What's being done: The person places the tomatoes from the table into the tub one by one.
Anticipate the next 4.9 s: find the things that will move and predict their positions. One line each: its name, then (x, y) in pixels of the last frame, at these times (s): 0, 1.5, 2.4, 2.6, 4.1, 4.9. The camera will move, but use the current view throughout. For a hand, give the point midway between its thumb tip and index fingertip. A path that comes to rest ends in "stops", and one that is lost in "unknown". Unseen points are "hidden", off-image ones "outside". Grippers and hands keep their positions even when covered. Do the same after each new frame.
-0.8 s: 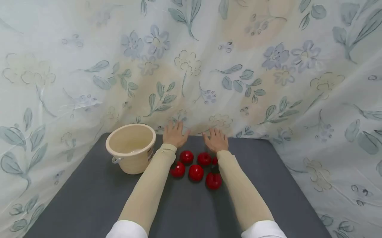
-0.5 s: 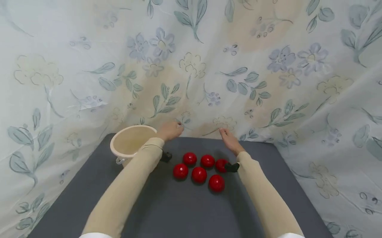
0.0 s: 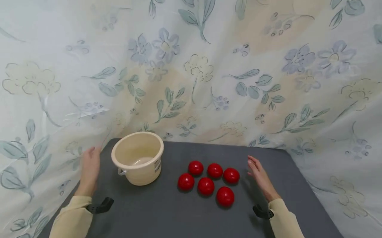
red tomato: (231, 176) (227, 138) (192, 112) (184, 114) (155, 137) (143, 157)
left hand: (95, 149) (120, 149) stops
right hand: (249, 158) (230, 135) (195, 110) (186, 111) (153, 135) (158, 134)

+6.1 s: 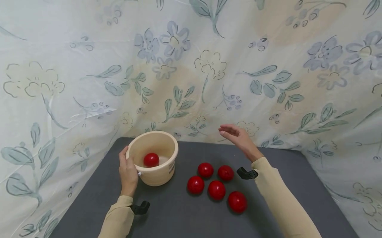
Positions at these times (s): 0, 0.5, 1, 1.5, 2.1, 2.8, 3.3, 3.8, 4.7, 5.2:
red tomato: (225, 173) (225, 173) (225, 173) (225, 173) (227, 173) (225, 161) (224, 141) (221, 126) (196, 122) (184, 123)
right hand: (222, 130) (226, 150) (225, 164) (225, 168) (225, 170) (223, 157) (222, 137) (220, 122) (196, 117) (183, 119)

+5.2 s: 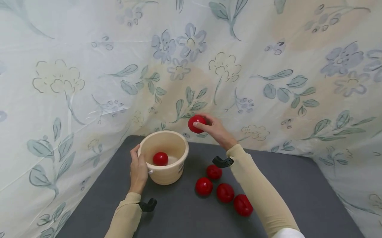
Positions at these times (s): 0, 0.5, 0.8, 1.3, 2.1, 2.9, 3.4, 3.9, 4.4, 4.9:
red tomato: (197, 124) (185, 130) (181, 135) (180, 139) (171, 163) stops
right hand: (196, 120) (183, 126) (179, 131) (178, 135) (180, 135) (213, 138) (246, 149) (248, 172) (244, 189) (243, 196)

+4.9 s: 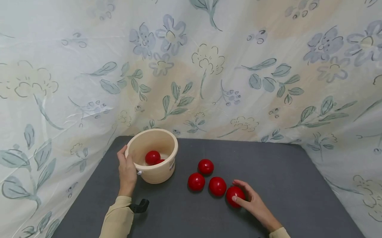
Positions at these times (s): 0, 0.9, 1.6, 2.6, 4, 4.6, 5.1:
red tomato: (235, 197) (239, 178) (238, 131) (202, 111) (158, 139) (159, 151) (165, 156)
right hand: (234, 188) (237, 173) (237, 125) (199, 107) (153, 138) (152, 138) (156, 130)

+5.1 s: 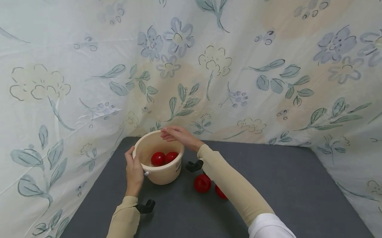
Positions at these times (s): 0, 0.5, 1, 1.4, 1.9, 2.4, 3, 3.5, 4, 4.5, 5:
red tomato: (220, 192) (220, 192) (220, 192) (220, 192) (220, 192) (220, 192) (224, 187) (225, 185) (231, 159) (231, 127) (217, 110)
right hand: (163, 131) (170, 128) (207, 132) (223, 153) (224, 171) (223, 180) (222, 185) (224, 180) (231, 154) (231, 122) (218, 104)

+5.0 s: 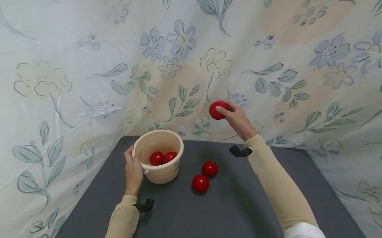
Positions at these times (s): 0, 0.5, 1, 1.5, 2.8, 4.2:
red tomato: (218, 110) (196, 106) (178, 111) (169, 131) (166, 160) (166, 160)
right hand: (218, 105) (196, 101) (177, 106) (167, 126) (174, 130) (194, 169)

